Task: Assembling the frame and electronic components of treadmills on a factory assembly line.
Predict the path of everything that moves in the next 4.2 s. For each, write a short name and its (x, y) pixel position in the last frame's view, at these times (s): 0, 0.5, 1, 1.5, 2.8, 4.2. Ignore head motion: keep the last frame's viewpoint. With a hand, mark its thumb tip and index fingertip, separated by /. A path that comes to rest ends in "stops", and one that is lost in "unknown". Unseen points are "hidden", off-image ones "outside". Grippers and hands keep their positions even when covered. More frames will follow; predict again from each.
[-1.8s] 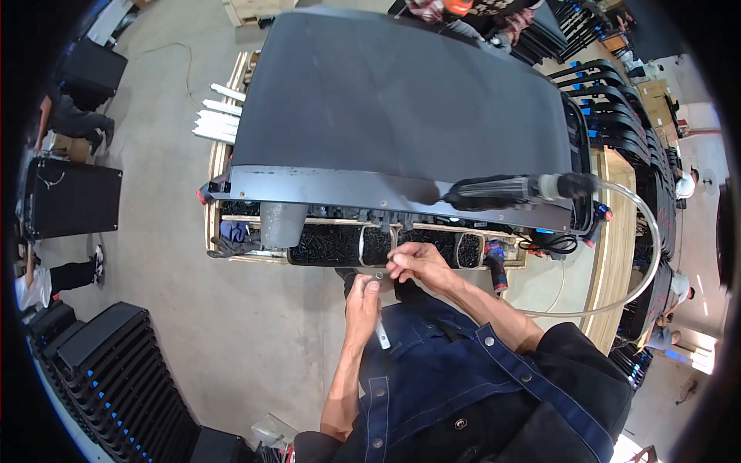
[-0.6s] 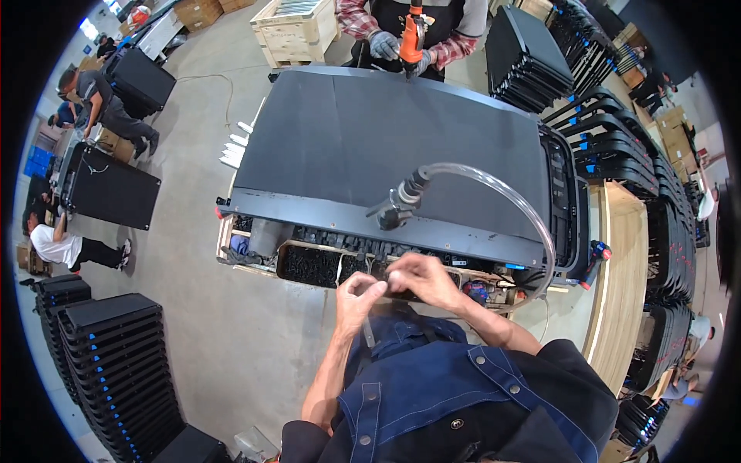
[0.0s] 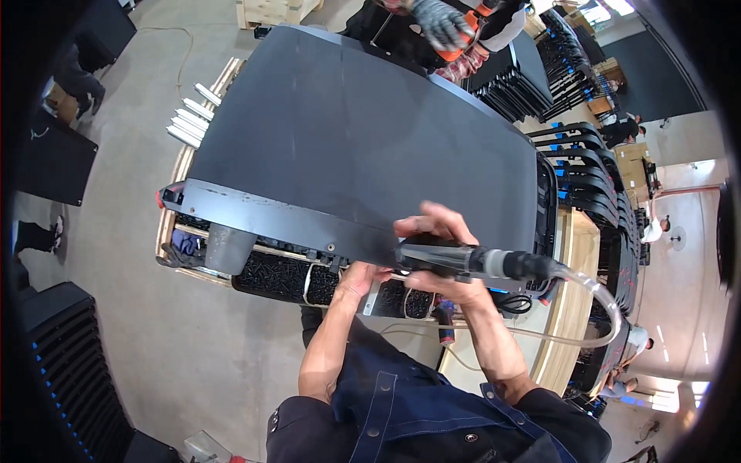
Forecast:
black pneumatic tool with clear hose: (461, 258) (457, 239) (455, 243) (444, 254) (544, 334) (515, 307)
orange pneumatic screwdriver: hidden hidden hidden hidden (507, 306) (482, 307)
left hand: (376, 243)/(383, 247) (379, 245)/(377, 237) (378, 244)/(379, 234) (347, 264)/(349, 261) (337, 261)/(340, 253) (371, 322)/(360, 321)
right hand: (401, 284)/(416, 212) (407, 256)/(424, 221) (409, 261)/(428, 230) (401, 254)/(424, 218) (533, 333)/(538, 334) (478, 306)/(478, 302)

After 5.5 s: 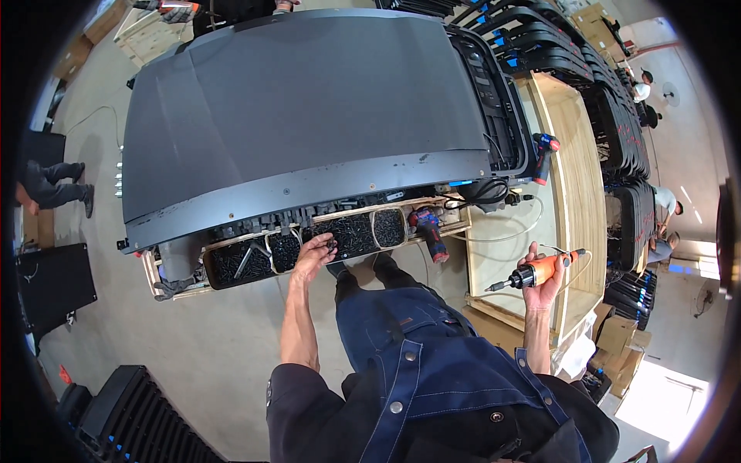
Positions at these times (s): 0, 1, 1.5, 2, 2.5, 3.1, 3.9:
orange pneumatic screwdriver: (537, 272) (523, 261) (532, 221) (551, 199) (578, 183) (527, 154) (557, 162)
handful of small black screws: (325, 245) (344, 251) (417, 252) (450, 222) (478, 202) (469, 216) (446, 217)
left hand: (327, 249)/(331, 235) (338, 241)/(348, 239) (421, 250)/(423, 243) (459, 225)/(457, 218) (475, 182)/(482, 188) (471, 204)/(478, 203) (448, 204)/(450, 202)
right hand: (561, 257)/(545, 257) (525, 252)/(518, 228) (532, 211)/(520, 191) (551, 193)/(541, 178) (563, 182)/(563, 163) (504, 167)/(507, 140) (542, 164)/(540, 136)

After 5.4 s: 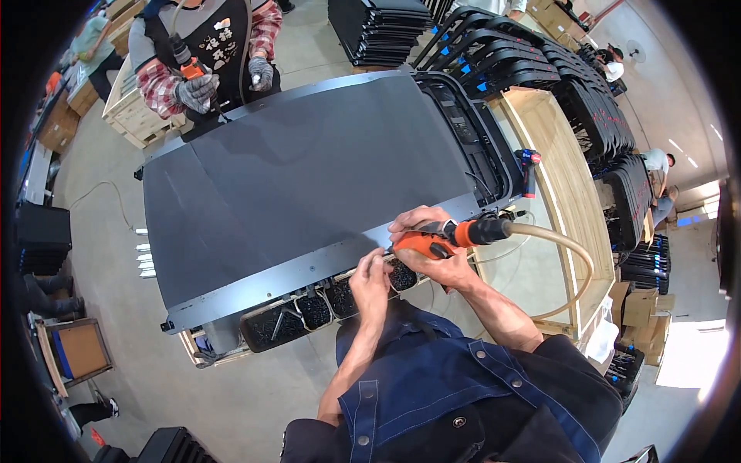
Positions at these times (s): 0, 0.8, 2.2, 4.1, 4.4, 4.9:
orange pneumatic screwdriver: (431, 242) (410, 239) (413, 255) (241, 284) (256, 310) (265, 298)
handful of small black screws: (380, 267) (367, 279) (344, 316) (265, 347) (272, 345) (271, 351)
left hand: (377, 256)/(383, 251) (364, 267)/(377, 268) (324, 305)/(332, 296) (255, 341)/(267, 332) (259, 340)/(264, 327) (254, 345)/(261, 334)
right hand: (401, 251)/(409, 218) (381, 249)/(382, 230) (405, 255)/(399, 222) (229, 303)/(217, 278) (247, 314)/(235, 272) (254, 299)/(242, 268)

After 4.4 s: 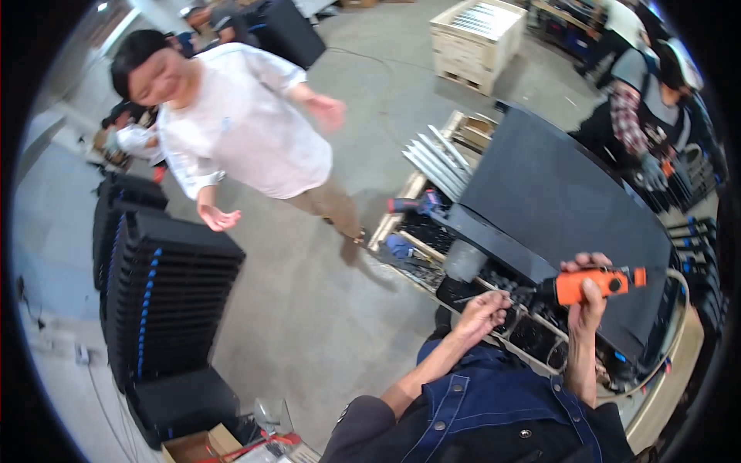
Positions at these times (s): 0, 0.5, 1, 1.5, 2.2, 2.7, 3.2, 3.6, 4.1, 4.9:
orange pneumatic screwdriver: (588, 285) (581, 281) (585, 317) (575, 308) (496, 212) (453, 195) (456, 196) (456, 198) (552, 256) (606, 427)
handful of small black screws: (498, 309) (497, 313) (510, 324) (506, 321) (462, 254) (494, 300) (484, 312) (457, 344) (470, 333) (504, 363)
left hand: (497, 297)/(504, 294) (495, 297)/(504, 295) (517, 304)/(522, 309) (509, 297)/(519, 302) (453, 228)/(464, 229) (496, 275)/(507, 285) (483, 288)/(494, 298) (462, 330)/(466, 319) (471, 331)/(477, 317) (507, 349)/(511, 355)
right hand: (587, 282)/(595, 255) (584, 278)/(585, 255) (579, 311)/(591, 298) (557, 314)/(572, 297) (474, 213)/(482, 190) (436, 218)/(429, 199) (442, 219)/(432, 195) (443, 221)/(439, 201) (531, 261)/(541, 227) (588, 423)/(590, 426)

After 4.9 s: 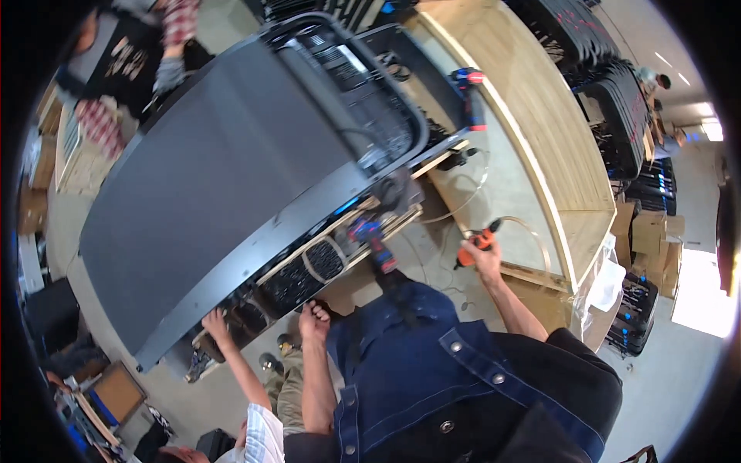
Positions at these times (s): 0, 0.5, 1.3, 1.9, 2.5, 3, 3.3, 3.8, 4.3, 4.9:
orange pneumatic screwdriver: (476, 245) (494, 207) (435, 171) (427, 181) stops
handful of small black screws: (316, 314) (323, 339) (348, 325) (302, 294) hidden hidden hidden hidden hidden hidden
left hand: (303, 303)/(310, 304) (309, 327)/(317, 327) (333, 319)/(337, 315) (301, 288)/(296, 285) (303, 292)/(296, 288) (320, 298)/(321, 293) (324, 284)/(327, 280) (415, 259)/(410, 245) (523, 152)/(516, 144) (531, 133)/(526, 130)
right hand: (463, 243)/(471, 237) (470, 222)/(473, 208) (424, 182)/(426, 172) (448, 236)/(445, 226) (378, 249)/(383, 219) (375, 247)/(385, 218) (403, 255)/(404, 240) (544, 137)/(540, 136) (476, 165)/(472, 168) (476, 192)/(477, 196)

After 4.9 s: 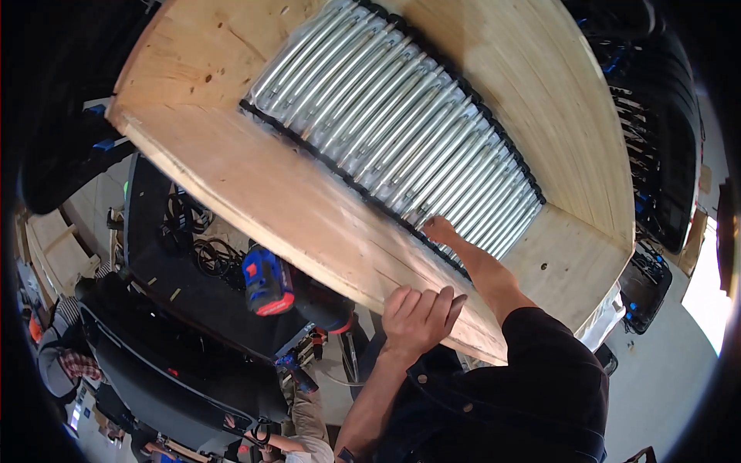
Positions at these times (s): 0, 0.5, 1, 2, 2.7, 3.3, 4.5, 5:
steel roller with black pulley: hidden hidden (506, 225) outside (292, 456) (283, 451) (303, 460) (212, 456)
black rubber drive belt loop: hidden hidden hidden hidden hidden (174, 338) (283, 462) (159, 436)
left hand: (459, 292)/(446, 290) (461, 292)/(450, 295) (460, 315)/(453, 308) outside outside/(300, 451) (278, 462)/(270, 435) outside/(275, 443) outside/(169, 454)
right hand: (424, 229)/(426, 230) (420, 219)/(429, 225) (507, 206)/(494, 204) (265, 362)/(272, 350) (245, 202)/(246, 191) (159, 342)/(158, 330) outside (173, 441)/(154, 428)

